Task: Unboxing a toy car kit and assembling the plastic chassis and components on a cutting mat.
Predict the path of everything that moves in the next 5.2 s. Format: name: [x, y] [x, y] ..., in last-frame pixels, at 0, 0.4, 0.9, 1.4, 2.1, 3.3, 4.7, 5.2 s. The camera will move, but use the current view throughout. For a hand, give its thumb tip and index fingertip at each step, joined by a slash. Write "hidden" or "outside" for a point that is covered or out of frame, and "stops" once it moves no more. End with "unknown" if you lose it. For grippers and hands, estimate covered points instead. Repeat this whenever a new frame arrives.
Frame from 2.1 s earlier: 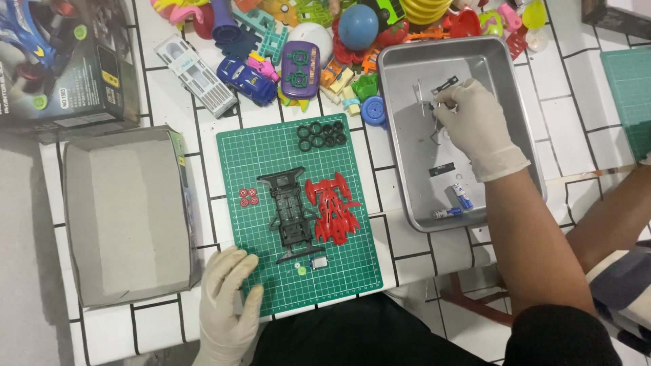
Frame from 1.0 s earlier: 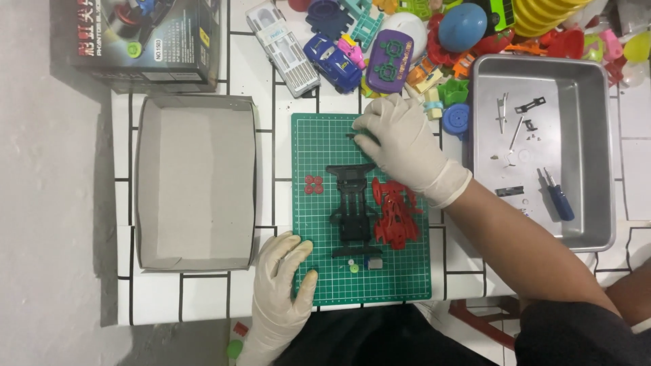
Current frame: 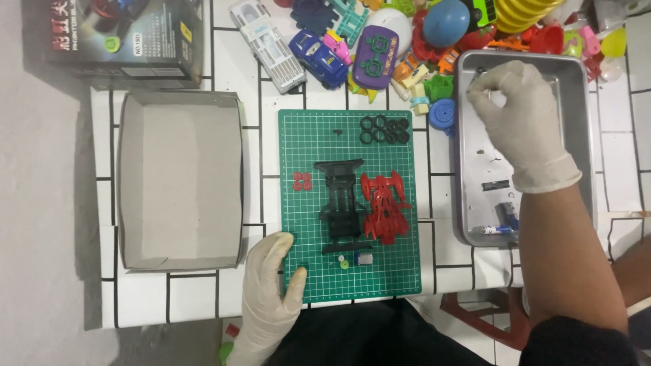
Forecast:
long black plastic bracket: [478, 73] [320, 120] [318, 126] stops
small black plastic clip: [513, 122] [513, 122] [512, 115] [512, 110] [336, 128] stops
small metal contact strips: [489, 109] [489, 109] [489, 109] [489, 109] [489, 109] [503, 128] [477, 151] [486, 150]
left hand: [300, 268]/[287, 241] [299, 269]/[293, 243] [301, 269]/[297, 245] [301, 266]/[296, 243] [299, 270]/[295, 246] [306, 264]/[299, 241] [465, 94]/[472, 92] [483, 121]/[483, 124]
right hand: [474, 92]/[474, 96] [326, 138]/[331, 136] [473, 99]/[468, 93] [522, 112]/[518, 123] [345, 129]/[346, 124] [504, 112]/[503, 118] [505, 164]/[492, 159] [498, 159]/[490, 161]

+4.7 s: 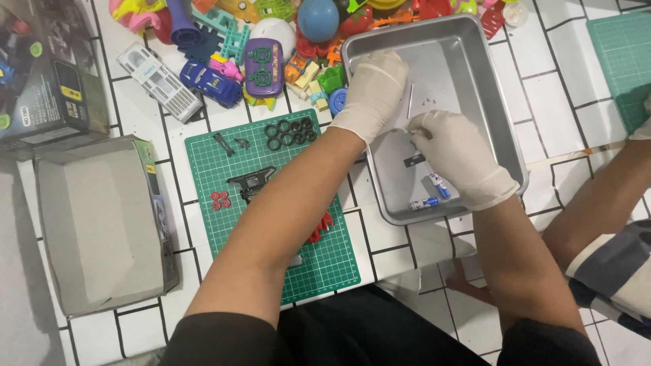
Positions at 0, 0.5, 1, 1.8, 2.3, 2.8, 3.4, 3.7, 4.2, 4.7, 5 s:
small metal contact strips: [401, 128] [399, 126] [273, 217] [263, 276] [258, 271] [258, 269] [264, 272] stops
left hand: [379, 75]/[386, 71] [379, 100]/[381, 103] [257, 225]/[266, 218] [240, 283]/[249, 280] [240, 282]/[242, 276] [249, 278]/[247, 267] [248, 277]/[252, 273] [252, 274]/[252, 273] [212, 269]/[215, 262] [221, 268]/[220, 257] [220, 270]/[217, 260]
right hand: [421, 135]/[411, 133] [417, 131]/[412, 135] [380, 178]/[372, 169] [271, 288]/[269, 287] [269, 275]/[261, 273] [265, 272]/[257, 273] [394, 214]/[382, 210] [436, 189]/[430, 175] [402, 187]/[400, 185] [455, 106]/[451, 110] [449, 97]/[450, 105]

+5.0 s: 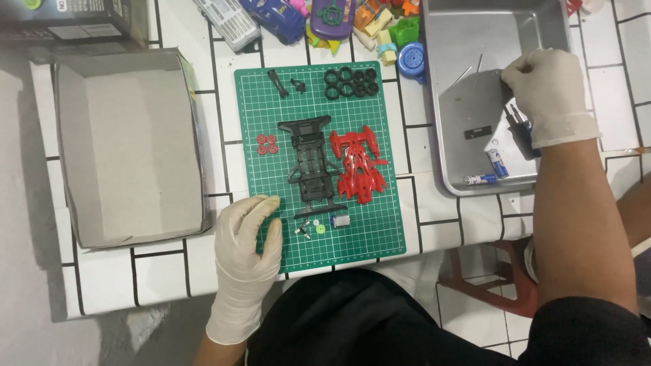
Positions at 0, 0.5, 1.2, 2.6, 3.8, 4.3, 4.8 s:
tiny screws: [496, 74] [494, 77] [493, 80] [480, 77] [268, 157] [270, 159] [272, 161]
left hand: [271, 215]/[272, 202] [269, 215]/[272, 201] [269, 215]/[273, 203] [266, 216]/[270, 205] [275, 210]/[248, 175] [271, 212]/[253, 182] [274, 215]/[266, 182]
right hand: [512, 74]/[511, 83] [509, 71]/[506, 79] [511, 73]/[500, 82] [490, 76]/[501, 81] [277, 159]/[280, 157] [279, 154]/[277, 152] [383, 139]/[377, 137]

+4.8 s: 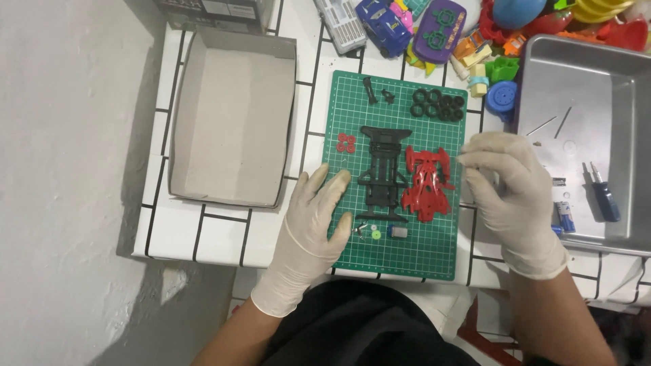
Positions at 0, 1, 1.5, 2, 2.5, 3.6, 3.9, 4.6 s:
flat black bar with metal insert: [557, 182] [557, 182] [557, 182] [557, 182] [550, 155] [395, 110] stops
red toy car body shell: [427, 184] [433, 183] [439, 180] [434, 186] stops
left hand: [342, 211]/[345, 178] [380, 236]/[380, 203] [379, 235]/[379, 205] [375, 232]/[374, 204] [369, 225]/[366, 200] [359, 209]/[358, 189] [357, 212]/[356, 218] [370, 227]/[371, 227]
right hand: [469, 165]/[465, 162] [429, 220]/[435, 197] [429, 212]/[432, 197] [568, 185]/[569, 168] [562, 160]/[555, 154] [481, 120]/[482, 134] [500, 123]/[504, 129] [509, 130]/[507, 118]

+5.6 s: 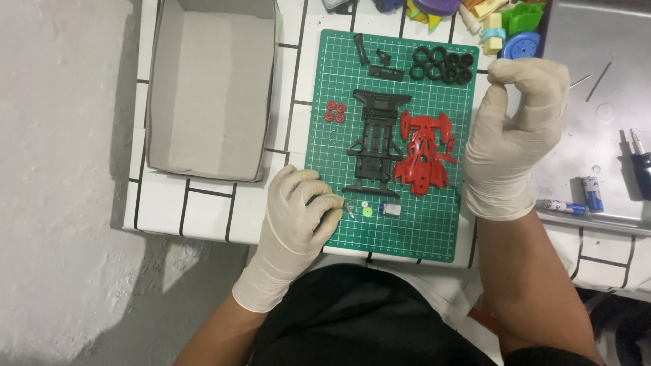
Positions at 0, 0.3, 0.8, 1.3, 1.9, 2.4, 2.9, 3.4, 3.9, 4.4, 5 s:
left hand: [334, 195]/[337, 205] [325, 197]/[325, 204] [375, 112]/[375, 114] [373, 110]/[374, 109] [369, 126]/[366, 96] [367, 125]/[363, 107] [368, 124]/[366, 108] [368, 124]/[365, 108] [368, 124]/[365, 109] [368, 118]/[366, 101] [351, 96]/[352, 67]
right hand: [506, 84]/[496, 71] [504, 86]/[497, 74] [405, 114]/[403, 99] [392, 113]/[393, 108] [392, 108]/[395, 115] [386, 113]/[389, 116] [386, 115]/[390, 113] [387, 118]/[386, 112] [387, 114]/[388, 109] [427, 86]/[417, 73] [390, 59]/[391, 56]

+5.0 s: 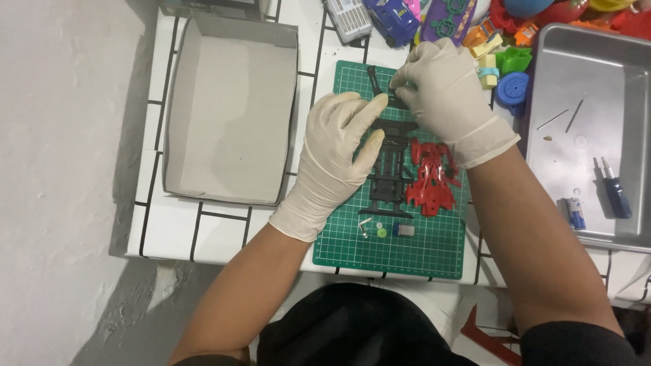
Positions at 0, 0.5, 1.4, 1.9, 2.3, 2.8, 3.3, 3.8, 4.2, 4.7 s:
small black plastic clip: [394, 86] [394, 86] [400, 128] [408, 123] [397, 135] [395, 139] stops
left hand: [377, 125]/[383, 100] [374, 124]/[383, 105] [401, 131]/[397, 130] [403, 135]/[398, 126] [389, 154]/[388, 135] [390, 143]/[383, 137] [386, 157]/[386, 127] [382, 152]/[387, 123] [383, 151]/[387, 130] [384, 150]/[384, 137]
right hand: [397, 88]/[398, 86] [396, 88]/[401, 89] [404, 131]/[403, 121] [410, 132]/[414, 130] [407, 136]/[410, 137] [405, 141]/[406, 142] stops

